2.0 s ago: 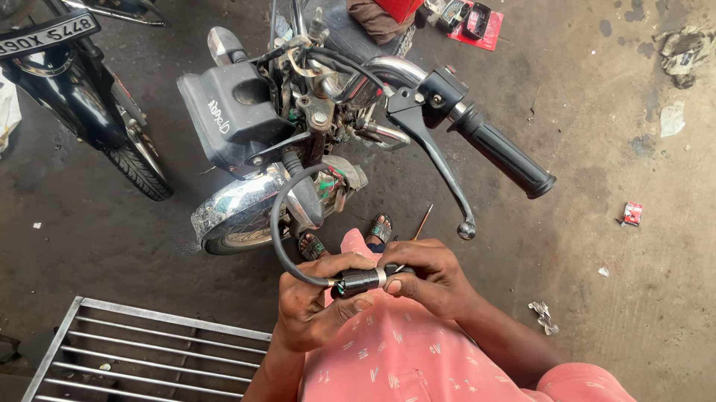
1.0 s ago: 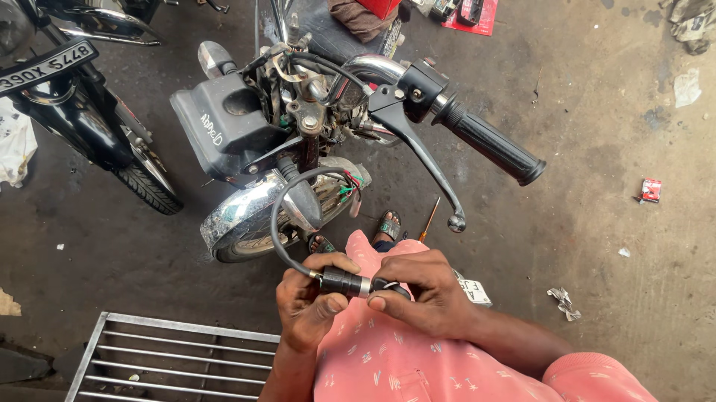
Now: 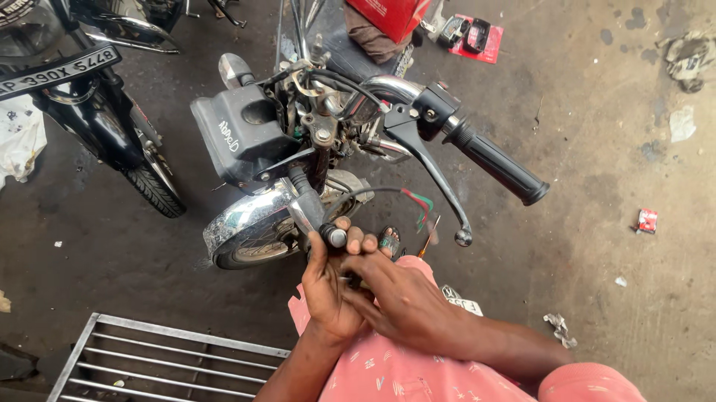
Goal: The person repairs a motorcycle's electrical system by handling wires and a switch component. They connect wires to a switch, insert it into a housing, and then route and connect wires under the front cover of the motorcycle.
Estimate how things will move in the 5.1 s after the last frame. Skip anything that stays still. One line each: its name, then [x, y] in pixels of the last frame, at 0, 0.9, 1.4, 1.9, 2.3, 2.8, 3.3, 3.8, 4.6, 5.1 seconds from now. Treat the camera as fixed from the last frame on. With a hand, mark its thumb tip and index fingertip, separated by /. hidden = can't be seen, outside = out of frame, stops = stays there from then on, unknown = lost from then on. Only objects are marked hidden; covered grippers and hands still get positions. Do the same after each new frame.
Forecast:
black ignition switch with wired cable: [332, 234] [267, 254] [251, 279] [243, 285] [249, 293] [285, 288] [403, 260] [420, 260] [407, 238] [486, 239]
red Hero parts box: [388, 13] [388, 13] outside outside outside outside outside stops
left hand: [310, 231]/[340, 236] [244, 265]/[268, 240] [231, 268]/[245, 255] [231, 303]/[241, 271] [238, 309]/[250, 275] [305, 275]/[302, 269] [423, 291]/[409, 262] [315, 245]/[303, 227] [279, 252]/[280, 238] [364, 272]/[366, 263]
right hand: [351, 305]/[347, 269] [484, 172]/[486, 161] outside outside outside outside [402, 257]/[368, 234] [422, 244]/[398, 245] [393, 242]/[379, 242] [465, 250]/[451, 238]

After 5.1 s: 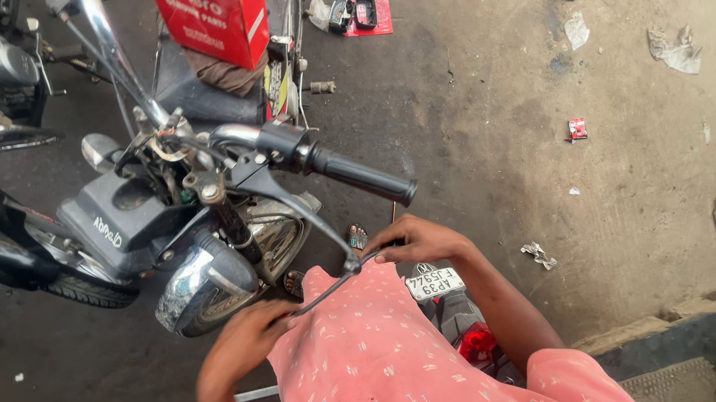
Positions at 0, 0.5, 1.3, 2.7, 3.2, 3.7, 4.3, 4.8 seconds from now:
black ignition switch with wired cable: [397, 241] [425, 188] [391, 189] [386, 234] [410, 198] [544, 101] [473, 61] [460, 14]
left hand: [295, 318]/[296, 306] [359, 235]/[359, 223] [374, 230]/[374, 224] [374, 252]/[372, 255] [399, 217]/[396, 207] [362, 169]/[358, 164] [357, 102]/[352, 105] [413, 8]/[407, 5]
right hand: [379, 262]/[364, 254] [429, 196]/[423, 175] [406, 194]/[392, 168] [406, 228]/[386, 206] [407, 196]/[396, 190] [535, 95]/[528, 96] [467, 66]/[471, 61] [454, 18]/[455, 13]

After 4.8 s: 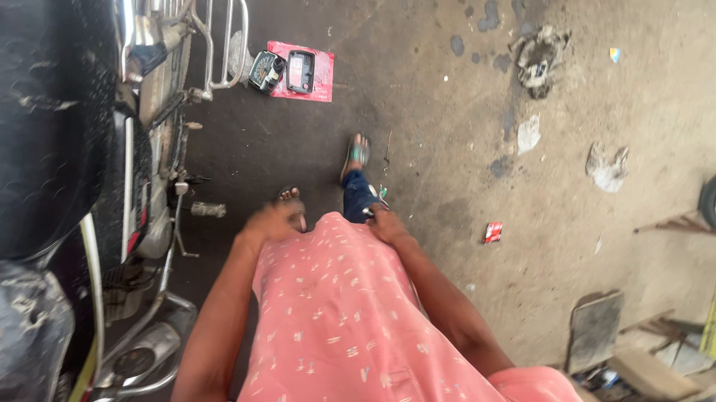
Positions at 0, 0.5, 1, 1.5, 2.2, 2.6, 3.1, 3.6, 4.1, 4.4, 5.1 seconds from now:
black ignition switch with wired cable: [373, 211] [405, 163] [332, 39] [332, 31] [326, 16] [326, 17] [330, 23] [290, 75] [286, 76] [287, 76] [292, 73]
speedometer in black housing: [266, 71] [266, 71] [266, 71] [258, 84] [288, 107] [282, 109] [275, 99] [283, 95] [284, 91] [285, 90] [290, 93]
left hand: [305, 225]/[305, 204] [356, 227]/[353, 229] [276, 105]/[260, 82] [269, 102]/[252, 66] [272, 116]/[286, 99] [264, 119]/[280, 104] [261, 107]/[272, 93] [273, 104]/[280, 85] [277, 101]/[277, 76] [279, 100]/[277, 76] [285, 98]/[286, 79]
right hand: [363, 218]/[368, 204] [410, 173]/[406, 163] [329, 45]/[331, 30] [326, 36]/[328, 23] [321, 20]/[324, 11] [323, 19]/[324, 13] [335, 27]/[327, 24] [300, 83]/[295, 69] [295, 83]/[297, 74] [294, 86]/[296, 77] [299, 76]/[297, 74]

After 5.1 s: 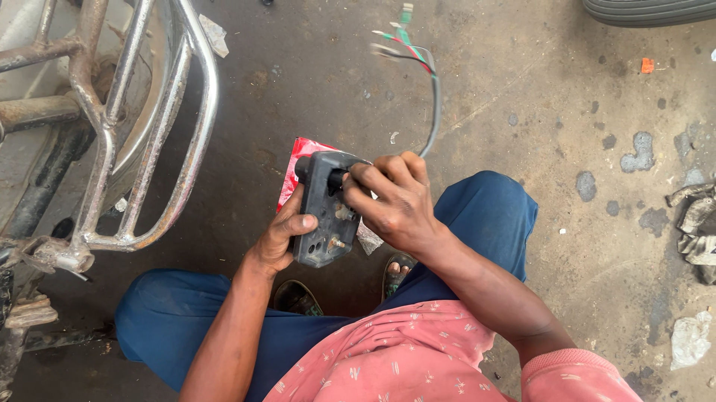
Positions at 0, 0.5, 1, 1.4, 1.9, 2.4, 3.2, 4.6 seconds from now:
black ignition switch with wired cable: [338, 179] [332, 179] [335, 186] [304, 209] [318, 198] [352, 173] [345, 193] [390, 114]
speedometer in black housing: [327, 208] [316, 205] [317, 211] [314, 229] [321, 228] [329, 200] [302, 190] [279, 170]
left hand: [311, 221]/[325, 180] [307, 220]/[318, 171] [311, 228]/[322, 183] [274, 243]/[325, 195] [278, 232]/[325, 204] [338, 227]/[320, 158] [341, 225]/[300, 163] [254, 171]/[277, 165]
right hand: [352, 187]/[348, 184] [344, 192]/[340, 169] [336, 196]/[346, 191] [354, 220]/[358, 185] [360, 205]/[368, 178] [351, 179]/[370, 164] [362, 170]/[360, 141] [422, 116]/[422, 98]

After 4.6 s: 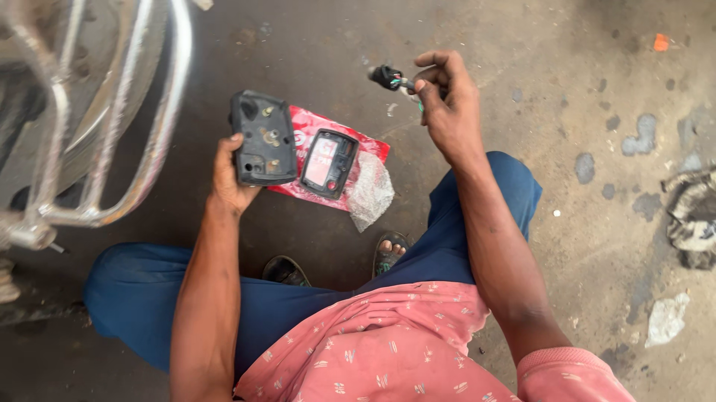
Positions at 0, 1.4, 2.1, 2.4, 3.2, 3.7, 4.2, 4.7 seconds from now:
black ignition switch with wired cable: [386, 77] [383, 96] [379, 101] [376, 104] [372, 106] [354, 177] outside hidden
speedometer in black housing: [264, 137] [280, 108] [290, 140] [295, 138] [296, 137] [271, 129] stops
left hand: [236, 137]/[262, 132] [289, 130]/[254, 98] [283, 142]/[269, 120] [294, 154]/[268, 122] [302, 151]/[272, 111] [325, 215]/[306, 171] outside unknown
right hand: [421, 81]/[422, 60] [417, 97]/[417, 75] [414, 101]/[410, 81] [409, 103]/[404, 84] [405, 107]/[401, 90] [386, 163]/[379, 134] outside/[153, 372] unknown

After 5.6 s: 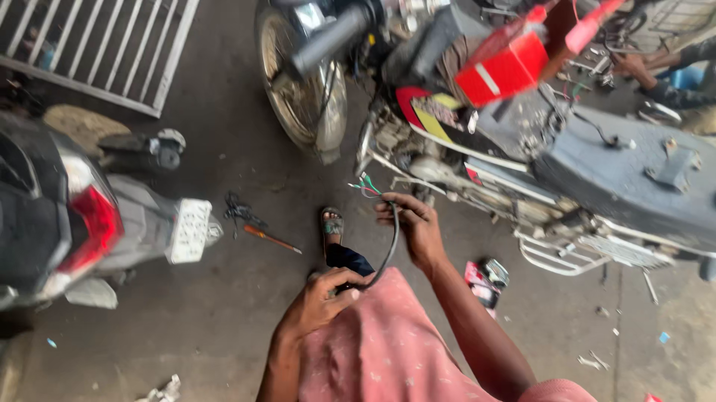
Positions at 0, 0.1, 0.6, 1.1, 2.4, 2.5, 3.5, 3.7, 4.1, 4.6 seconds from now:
black ignition switch with wired cable: [339, 290] [330, 265] [318, 131] [260, 46] outside outside outside outside [355, 0] [364, 7]
left hand: [353, 296]/[360, 284] [348, 269]/[353, 259] [274, 119]/[273, 99] [250, 31]/[256, 38] outside outside [356, 0]/[362, 11] [361, 5]/[363, 19] outside/[365, 11] outside
right hand: [397, 208]/[385, 193] [381, 184]/[370, 172] [321, 131]/[318, 124] [260, 50]/[264, 47] outside outside outside outside [343, 1]/outside [359, 11]/[363, 14]

